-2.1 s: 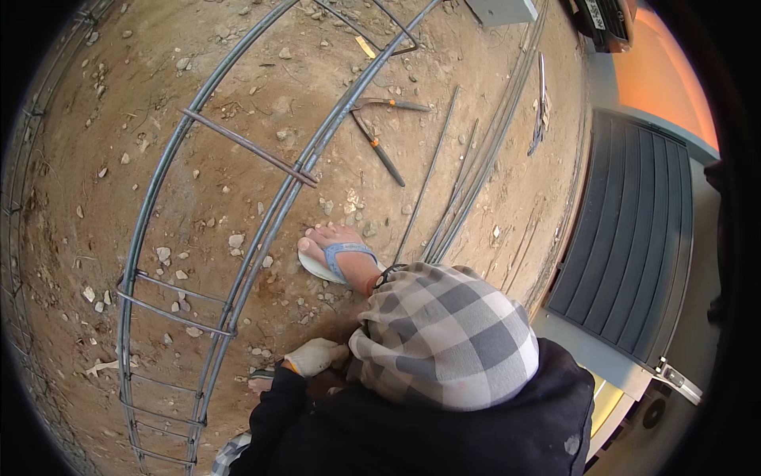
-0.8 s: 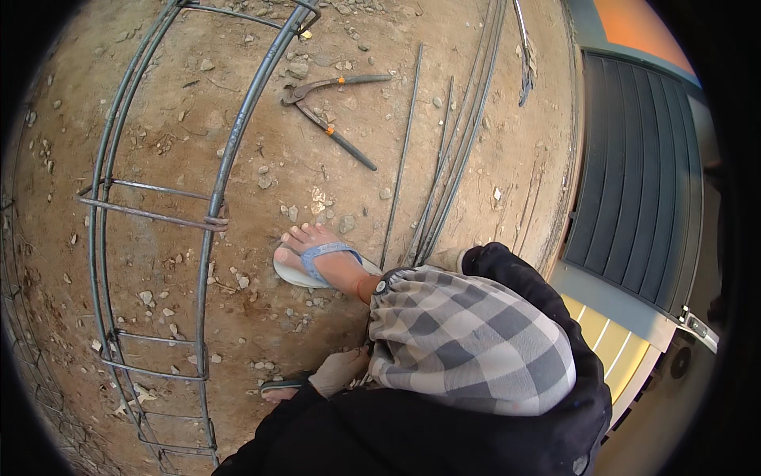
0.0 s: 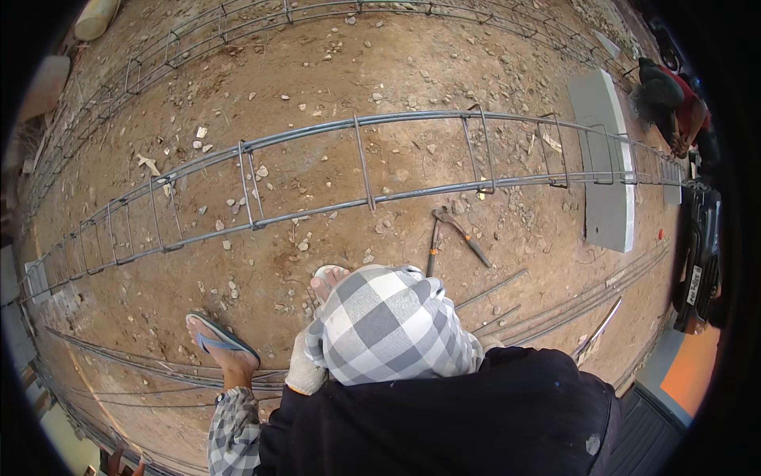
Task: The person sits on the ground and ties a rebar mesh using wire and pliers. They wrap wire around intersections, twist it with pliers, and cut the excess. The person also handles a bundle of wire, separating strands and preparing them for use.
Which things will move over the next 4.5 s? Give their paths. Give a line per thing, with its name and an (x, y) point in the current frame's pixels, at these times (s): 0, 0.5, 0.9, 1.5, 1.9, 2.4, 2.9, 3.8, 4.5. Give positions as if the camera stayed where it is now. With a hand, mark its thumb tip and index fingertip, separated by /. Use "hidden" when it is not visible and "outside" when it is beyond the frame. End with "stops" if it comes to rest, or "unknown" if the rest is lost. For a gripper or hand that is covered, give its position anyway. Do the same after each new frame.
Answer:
piece of thin tie wire: hidden hidden (341, 264) (349, 231) (349, 230) (360, 181) (371, 209) (393, 205) (396, 205)
left hand: (331, 329)/(330, 319) (229, 334)/(239, 309) (337, 281)/(345, 268) (341, 253)/(354, 244) (342, 259)/(353, 256) (353, 206)/(366, 202) (356, 210)/(361, 208) (386, 204)/(378, 200) (384, 207)/(376, 201)
right hand: (456, 349)/(457, 341) (443, 279)/(444, 261) (348, 168)/(382, 155) (373, 149)/(382, 155) (425, 164)/(422, 154) (383, 165)/(380, 136) (364, 157)/(363, 150) (405, 226)/(400, 210) (421, 216)/(414, 199)

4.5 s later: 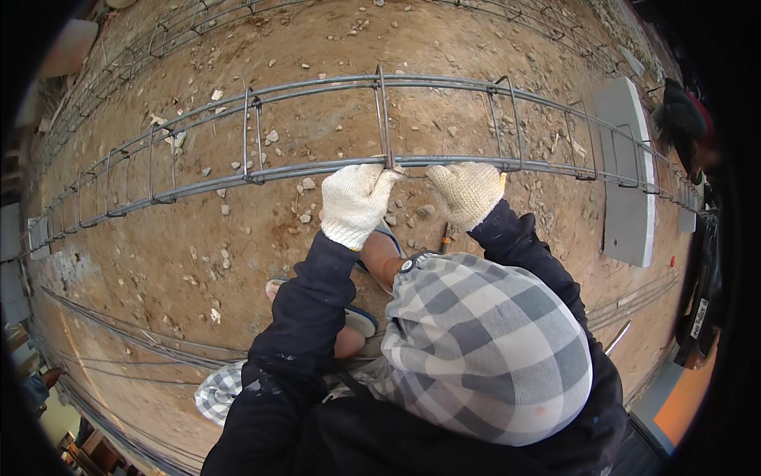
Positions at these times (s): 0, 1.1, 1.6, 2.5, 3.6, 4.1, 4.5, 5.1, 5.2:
piece of thin tie wire: (410, 176) (410, 174) (404, 169) (402, 160) (395, 155) (391, 173) (387, 171) (385, 166) (384, 166)
left hand: (397, 173)/(389, 167) (397, 171)/(390, 174) (398, 172)/(391, 174) (397, 171)/(383, 180) (397, 170)/(387, 177) (384, 189)/(376, 191) (351, 173)/(372, 173) (378, 175)/(404, 164) (387, 179)/(401, 173)
right hand: (437, 193)/(431, 174) (432, 220)/(430, 192) (423, 208)/(403, 189) (461, 134)/(454, 131) (400, 141)/(400, 107) (405, 223)/(386, 189) (419, 190)/(424, 142) (365, 175)/(349, 167) (363, 154)/(351, 155)

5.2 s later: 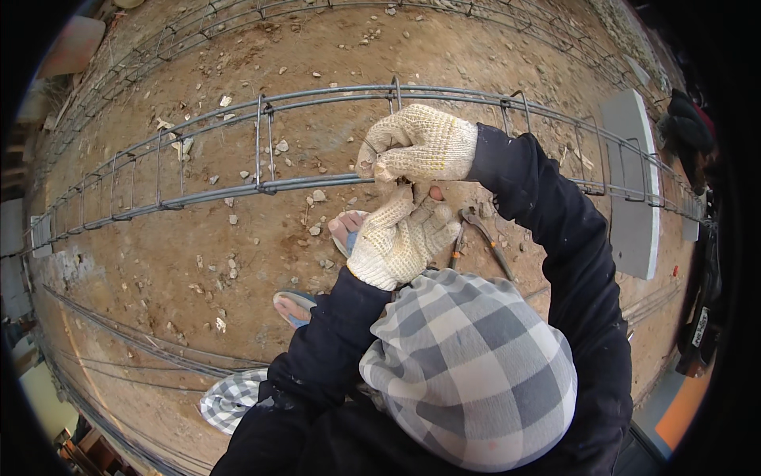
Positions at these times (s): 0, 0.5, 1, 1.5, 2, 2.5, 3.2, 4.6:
pliers with orange and black handles: (476, 237) (476, 237) (476, 237) hidden hidden hidden hidden (423, 241)
left hand: (400, 194)/(415, 189) (385, 196)/(399, 201) (379, 195)/(397, 205) (388, 185)/(397, 204) (417, 147)/(383, 167) (284, 248)/(283, 247) (340, 239)/(341, 249) (478, 184)/(449, 153)
right hand: (378, 171)/(366, 171) (420, 171)/(404, 167) (447, 215)/(423, 206) (416, 236)/(396, 220) (389, 216)/(382, 192) (491, 235)/(501, 228) (500, 248)/(507, 236) (486, 227)/(516, 209)

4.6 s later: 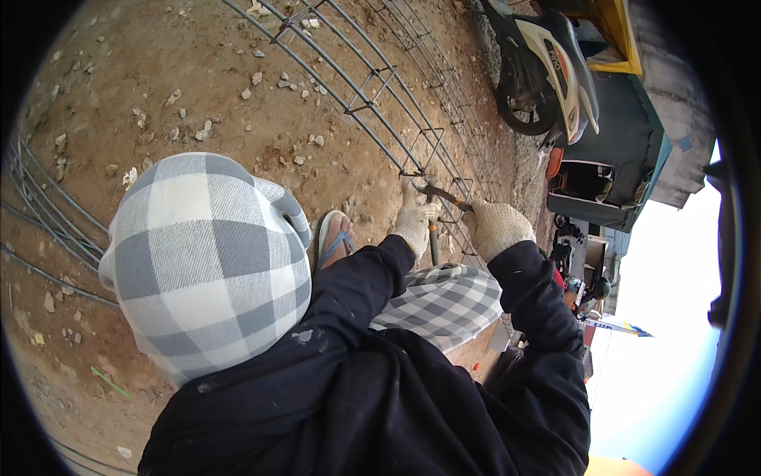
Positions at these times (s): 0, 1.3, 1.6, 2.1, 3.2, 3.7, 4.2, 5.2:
pliers with orange and black handles: (440, 206) (445, 203) (444, 202) (450, 193) (452, 191) (458, 190) (462, 182) (460, 205)
left hand: (435, 206)/(425, 182) (437, 208)/(440, 197) (438, 205)/(441, 191) (444, 200)/(448, 193) (445, 200)/(417, 179) (454, 194)/(422, 184) (440, 175)/(462, 179) (427, 210)/(445, 213)
right hand: (466, 217)/(476, 218) (465, 194)/(478, 196) (471, 203)/(475, 202) (484, 184)/(489, 184) (484, 182)/(496, 188) (487, 173)/(495, 187) (489, 174)/(492, 161) (484, 237)/(470, 237)

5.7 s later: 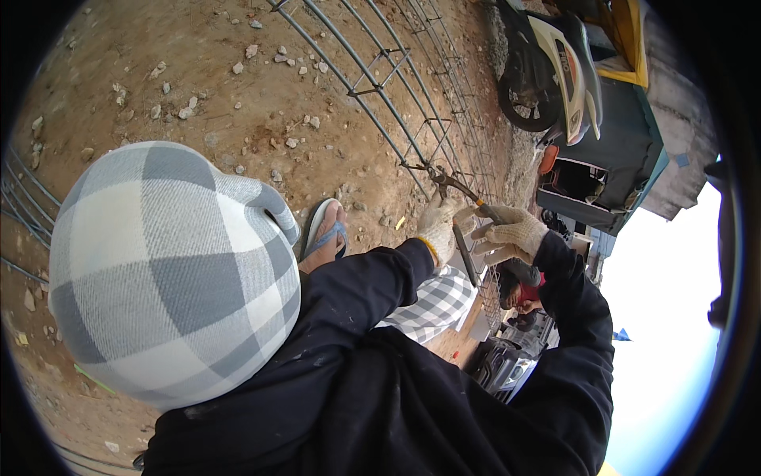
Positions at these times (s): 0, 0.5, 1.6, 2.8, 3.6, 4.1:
pliers with orange and black handles: (460, 205) (472, 214) (426, 247) (454, 210) (460, 187) (463, 188)
left hand: (453, 197)/(454, 188) (432, 198)/(461, 211) (426, 232)/(444, 243) (445, 213)/(458, 214) (470, 224)/(466, 216) (486, 211)/(480, 206)
right hand: (490, 234)/(477, 214) (528, 223)/(508, 208) (437, 174)/(439, 160) (498, 204)/(504, 202) (496, 172)/(498, 168) (491, 180)/(490, 174)

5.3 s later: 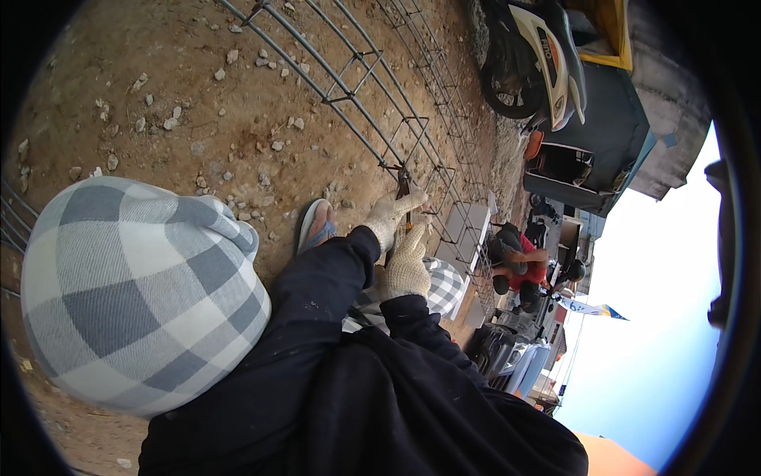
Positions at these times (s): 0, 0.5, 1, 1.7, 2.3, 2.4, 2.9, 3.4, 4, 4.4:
pliers with orange and black handles: (404, 208) (391, 218) (366, 208) (398, 213) (363, 205) (368, 209) (405, 218) (400, 214) (414, 221) (422, 222)
left hand: (416, 194)/(418, 199) (410, 200)/(413, 201) (384, 195)/(390, 195) (409, 192)/(416, 199) (388, 207)/(375, 209) (395, 208)/(389, 213) (416, 195)/(430, 205) (411, 190)/(422, 205) (425, 186)/(427, 200) (432, 192)/(432, 207)
right hand: (383, 261)/(426, 226) (364, 255)/(373, 245) (326, 239)/(336, 228) (385, 250)/(389, 236) (330, 229)/(339, 219) (334, 235)/(343, 226) (408, 245)/(387, 240) (402, 245)/(396, 233) (401, 266)/(432, 240) (439, 272)/(411, 256)

